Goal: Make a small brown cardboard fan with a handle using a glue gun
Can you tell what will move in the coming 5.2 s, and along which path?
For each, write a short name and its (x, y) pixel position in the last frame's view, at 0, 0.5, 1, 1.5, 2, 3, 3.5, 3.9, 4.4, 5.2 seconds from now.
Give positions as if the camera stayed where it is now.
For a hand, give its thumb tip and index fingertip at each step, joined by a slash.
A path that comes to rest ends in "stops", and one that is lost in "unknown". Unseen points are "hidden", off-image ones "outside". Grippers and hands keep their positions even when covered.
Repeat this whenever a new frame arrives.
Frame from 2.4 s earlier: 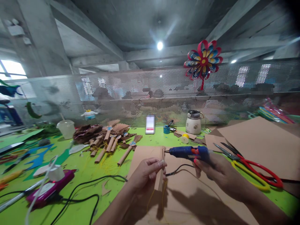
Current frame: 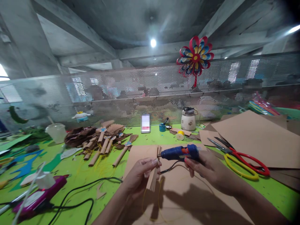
blue hot glue gun: (181, 153) (183, 154) (184, 153) (185, 153) (186, 151) (185, 153) (186, 150) (186, 147) (189, 144) (186, 148)
right hand: (187, 159)/(192, 171) (188, 161)/(196, 174) (190, 162)/(199, 175) (190, 161)/(201, 174) (191, 159)/(201, 172) (190, 161)/(197, 171) (190, 158)/(197, 168) (190, 155)/(196, 164) (191, 151)/(196, 161) (190, 154)/(196, 163)

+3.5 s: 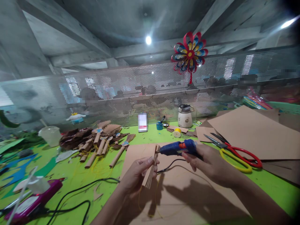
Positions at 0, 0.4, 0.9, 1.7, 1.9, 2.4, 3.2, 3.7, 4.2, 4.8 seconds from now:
blue hot glue gun: (180, 148) (181, 145) (183, 142) (180, 145) (183, 141) (179, 144) (168, 171) stops
pleated brown cardboard fan: (151, 167) (152, 167) (152, 167) (152, 169) (152, 168) (152, 167) (154, 175) (158, 174) (156, 176) (157, 173)
thin yellow string: (156, 196) (156, 196) (156, 197) (156, 197) (156, 197) (143, 211) outside outside (155, 224) (160, 223)
left hand: (153, 159)/(158, 164) (154, 160)/(158, 165) (155, 160)/(158, 165) (154, 161)/(159, 166) (155, 161)/(158, 166) (156, 161)/(157, 163) (159, 167)/(160, 170) (158, 162)/(164, 168) (162, 165)/(163, 173) (163, 167)/(164, 173)
right hand: (184, 155)/(191, 165) (184, 152)/(191, 161) (185, 149)/(190, 158) (184, 152)/(190, 160) (185, 148)/(188, 155) (180, 148)/(178, 144) (154, 157)/(158, 140) (159, 155)/(162, 140) (159, 155)/(159, 147) (163, 152)/(161, 147)

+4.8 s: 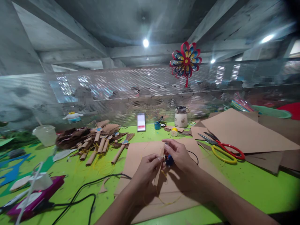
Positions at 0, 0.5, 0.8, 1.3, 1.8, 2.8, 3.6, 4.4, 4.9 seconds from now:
pleated brown cardboard fan: (159, 164) (160, 165) (159, 165) (161, 161) (155, 160) (152, 151) (157, 144) (157, 143) (154, 147)
thin yellow string: (164, 203) (165, 205) (163, 204) (163, 203) (162, 202) (156, 189) (142, 167) (160, 168) (159, 183)
left hand: (165, 158)/(165, 164) (167, 158)/(167, 165) (164, 156)/(165, 162) (167, 162)/(168, 163) (158, 153)/(161, 155) (150, 148)/(154, 146) (111, 138)/(116, 146) (149, 149)/(148, 156) (160, 155)/(162, 157)
right hand: (164, 146)/(162, 143) (163, 149)/(163, 142) (165, 145)/(163, 140) (162, 152)/(162, 141) (166, 146)/(166, 144) (153, 165)/(155, 168) (161, 158)/(167, 164) (162, 156)/(167, 161) (160, 161)/(163, 166)

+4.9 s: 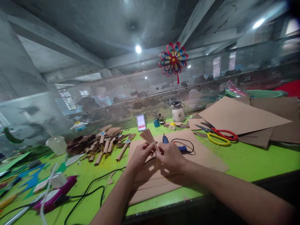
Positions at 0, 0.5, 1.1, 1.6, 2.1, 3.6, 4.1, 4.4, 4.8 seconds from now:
pleated brown cardboard fan: (150, 139) (150, 140) (151, 140) (151, 139) (155, 142) (156, 141) (158, 141) (160, 142) (161, 141)
thin yellow string: (157, 169) hidden hidden hidden (157, 170) (167, 180) stops
left hand: (155, 145)/(158, 147) (154, 146)/(157, 147) (155, 144)/(157, 152) (156, 145)/(157, 150) (156, 148)/(159, 153) (155, 144)/(158, 149) (154, 145)/(158, 151) (156, 146)/(159, 152) (157, 146)/(160, 153)
right hand: (156, 150)/(159, 154) (155, 153)/(156, 156) (156, 151)/(159, 154) (151, 155)/(158, 155) (159, 135)/(162, 144) (162, 135)/(168, 142) (164, 138)/(161, 125) (164, 140)/(160, 126) (165, 140)/(160, 129)

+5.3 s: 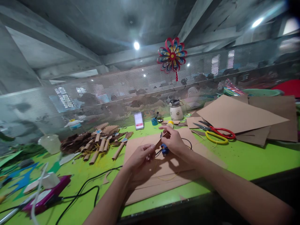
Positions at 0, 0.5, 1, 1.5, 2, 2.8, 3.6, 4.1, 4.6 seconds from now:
pleated brown cardboard fan: (159, 141) (159, 142) (157, 143) (155, 141) (147, 138) (111, 118) (146, 144) (127, 128) (111, 128)
thin yellow string: (165, 179) (165, 179) (165, 179) hidden hidden (183, 163) (205, 194) (173, 164) (141, 152)
left hand: (157, 146)/(158, 152) (155, 144)/(156, 154) (154, 144)/(153, 156) (151, 143)/(148, 155) (144, 140)/(146, 145) (105, 126)/(110, 129) (144, 146)/(140, 154) (124, 133)/(127, 135) (110, 133)/(110, 135)
right hand: (164, 139)/(159, 129) (163, 139)/(159, 132) (162, 140)/(158, 135) (163, 131)/(162, 133) (164, 126)/(167, 134) (163, 140)/(160, 145) (167, 139)/(168, 143) (176, 127)/(178, 132) (133, 142)/(132, 140)

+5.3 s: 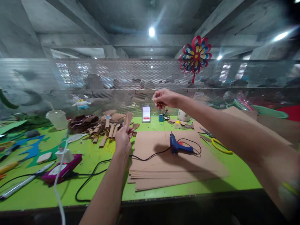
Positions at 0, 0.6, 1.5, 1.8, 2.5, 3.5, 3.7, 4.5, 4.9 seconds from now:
pleated brown cardboard fan: (127, 123) (150, 126) (157, 129) (163, 131) (169, 136) (169, 141) (168, 141) (170, 143) (171, 143)
thin yellow string: (164, 128) (143, 116) (174, 133) (185, 137) hidden (180, 154) stops
left hand: (128, 126)/(129, 127) (150, 129)/(150, 133) (154, 132)/(154, 138) (159, 135)/(160, 139) (163, 138)/(164, 143) (168, 141)/(166, 152) (172, 146)/(169, 152) (161, 148)/(158, 153) (153, 148)/(160, 140)
right hand: (152, 102)/(154, 102) (138, 90)/(139, 91) (171, 109)/(169, 110) (182, 121)/(182, 124) (201, 138)/(196, 139) (173, 133)/(172, 135) (173, 134)/(172, 135) (176, 133)/(175, 133) (176, 134)/(174, 133)

